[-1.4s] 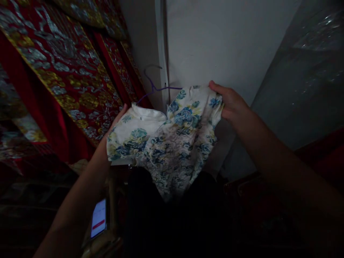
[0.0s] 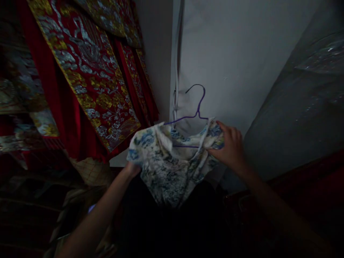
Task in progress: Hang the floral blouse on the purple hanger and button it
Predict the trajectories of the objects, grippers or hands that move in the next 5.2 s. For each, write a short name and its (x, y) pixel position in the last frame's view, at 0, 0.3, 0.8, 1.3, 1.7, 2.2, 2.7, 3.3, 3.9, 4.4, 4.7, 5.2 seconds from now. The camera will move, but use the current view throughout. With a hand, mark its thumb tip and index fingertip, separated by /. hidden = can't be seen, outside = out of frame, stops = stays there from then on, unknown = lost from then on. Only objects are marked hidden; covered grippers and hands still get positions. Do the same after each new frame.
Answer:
white floral blouse: (173, 168) (174, 154) (168, 154) (171, 156) (166, 158) (180, 154) (176, 151) (181, 158) (172, 153) (181, 153) (185, 160) (172, 192)
purple wire hanger: (195, 122) (184, 105) (181, 115) stops
left hand: (150, 143)/(159, 151) (164, 153)/(163, 150) (163, 168)/(163, 167) (169, 178)/(169, 170) (150, 167)/(145, 164) (174, 174)/(174, 171) (183, 181)/(179, 188) (182, 126)/(182, 120) (145, 114)/(146, 118) (150, 150)/(151, 148) (159, 161)/(157, 160) (179, 153)/(179, 155)
right hand: (207, 144)/(216, 122) (202, 129)/(209, 107) (199, 163)/(198, 166) (181, 166)/(183, 166) (180, 169)/(183, 174) (174, 172)/(173, 176) (185, 127)/(187, 132) (186, 129)/(189, 133) (175, 156)/(177, 160) (172, 172)/(174, 176) (174, 184)/(176, 186) (170, 172)/(167, 166)

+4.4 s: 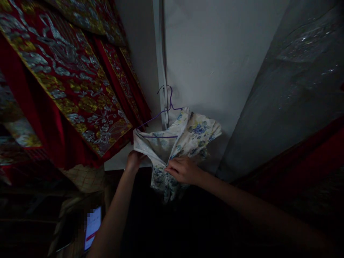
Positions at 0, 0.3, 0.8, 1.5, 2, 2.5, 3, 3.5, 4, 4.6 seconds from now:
white floral blouse: (175, 149) (179, 156) (167, 189) (168, 166) (167, 164) (173, 165) (178, 153) (177, 154) (174, 151) (186, 148)
purple wire hanger: (169, 113) (169, 113) (169, 113) (169, 113) (169, 113) (180, 116) (169, 109) (167, 110) (169, 109) (184, 94)
left hand: (144, 150)/(145, 148) (153, 159)/(152, 159) (171, 150)/(172, 152) (152, 175)/(148, 178) (133, 155)/(138, 154) (153, 124)/(161, 118) (151, 116)/(156, 114) (148, 115)/(148, 121) (139, 123)/(139, 126) (153, 114)/(158, 113)
right hand: (166, 169)/(168, 173) (170, 181)/(172, 182) (162, 170)/(161, 164) (174, 135)/(173, 127) (189, 138)/(186, 137) (195, 142)/(190, 141) (211, 132)/(211, 120) unknown

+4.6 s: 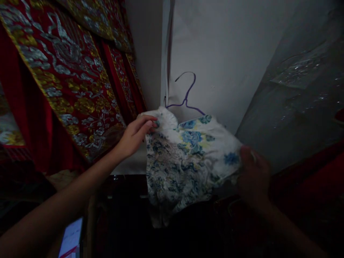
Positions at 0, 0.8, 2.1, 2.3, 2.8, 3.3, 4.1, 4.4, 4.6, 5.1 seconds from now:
white floral blouse: (184, 161) (149, 185) (164, 157) (163, 158) (162, 159) (163, 157) (163, 157) (168, 160) (167, 158) (165, 160)
purple wire hanger: (185, 105) (142, 151) (165, 121) stops
left hand: (152, 122)/(158, 122) (144, 145)/(137, 153) (171, 188)/(173, 187) (167, 187)/(172, 186) (166, 186)/(164, 184) (169, 189)/(170, 189) (167, 179)/(166, 187) (170, 142)/(169, 147) (171, 127)/(171, 131) (169, 136)/(168, 141)
right hand: (234, 152)/(223, 159) (184, 160)/(182, 164) (177, 188)/(176, 187) (168, 189)/(169, 188) (170, 187)/(169, 189) (171, 187)/(169, 190) (169, 189)/(166, 190) (174, 189)/(171, 188) (176, 185)/(173, 184) (176, 152)/(175, 144)

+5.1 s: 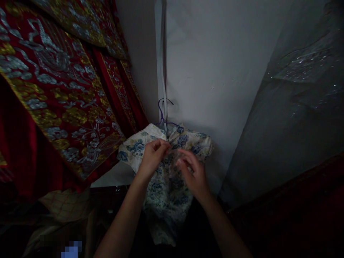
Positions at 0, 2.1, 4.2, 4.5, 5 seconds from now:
white floral blouse: (167, 172) (152, 174) (167, 201) (166, 189) (166, 186)
left hand: (170, 144)/(169, 149) (137, 140)/(134, 139) (145, 163)/(138, 170) (145, 196)/(149, 182) (142, 181)/(141, 180)
right hand: (179, 161)/(177, 152) (192, 175)/(195, 174) (169, 169)/(165, 180) (182, 160)/(182, 152) (183, 152)/(179, 153)

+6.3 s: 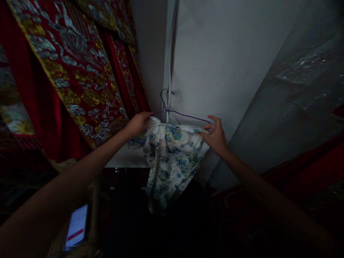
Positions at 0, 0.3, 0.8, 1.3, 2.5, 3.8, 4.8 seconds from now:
white floral blouse: (171, 156) (171, 156) (172, 155) (165, 154) (163, 156) (164, 158) (171, 157)
purple wire hanger: (168, 115) (167, 115) (168, 112) (165, 113) (186, 118) (176, 117) (176, 117)
left hand: (148, 120)/(155, 115) (148, 119)/(154, 114) (147, 118)/(146, 124) (146, 117)/(141, 125) (149, 136)/(156, 143) (160, 175)/(157, 169) (160, 137)/(156, 125)

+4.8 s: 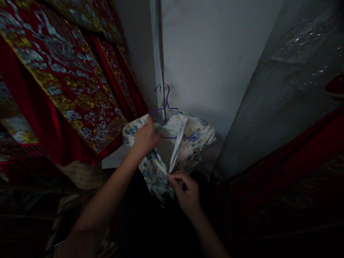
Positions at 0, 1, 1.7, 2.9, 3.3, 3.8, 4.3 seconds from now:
left hand: (158, 133)/(153, 122) (153, 132)/(156, 130) (160, 153)/(157, 145) (167, 121)/(166, 111) (166, 115)/(165, 119) (166, 127)/(166, 126) (164, 127)/(165, 127)
right hand: (171, 178)/(168, 179) (170, 179)/(168, 181) (169, 178)/(167, 179) (173, 125)/(170, 126) (175, 116)/(177, 121) (168, 122)/(169, 126) (165, 121)/(166, 126)

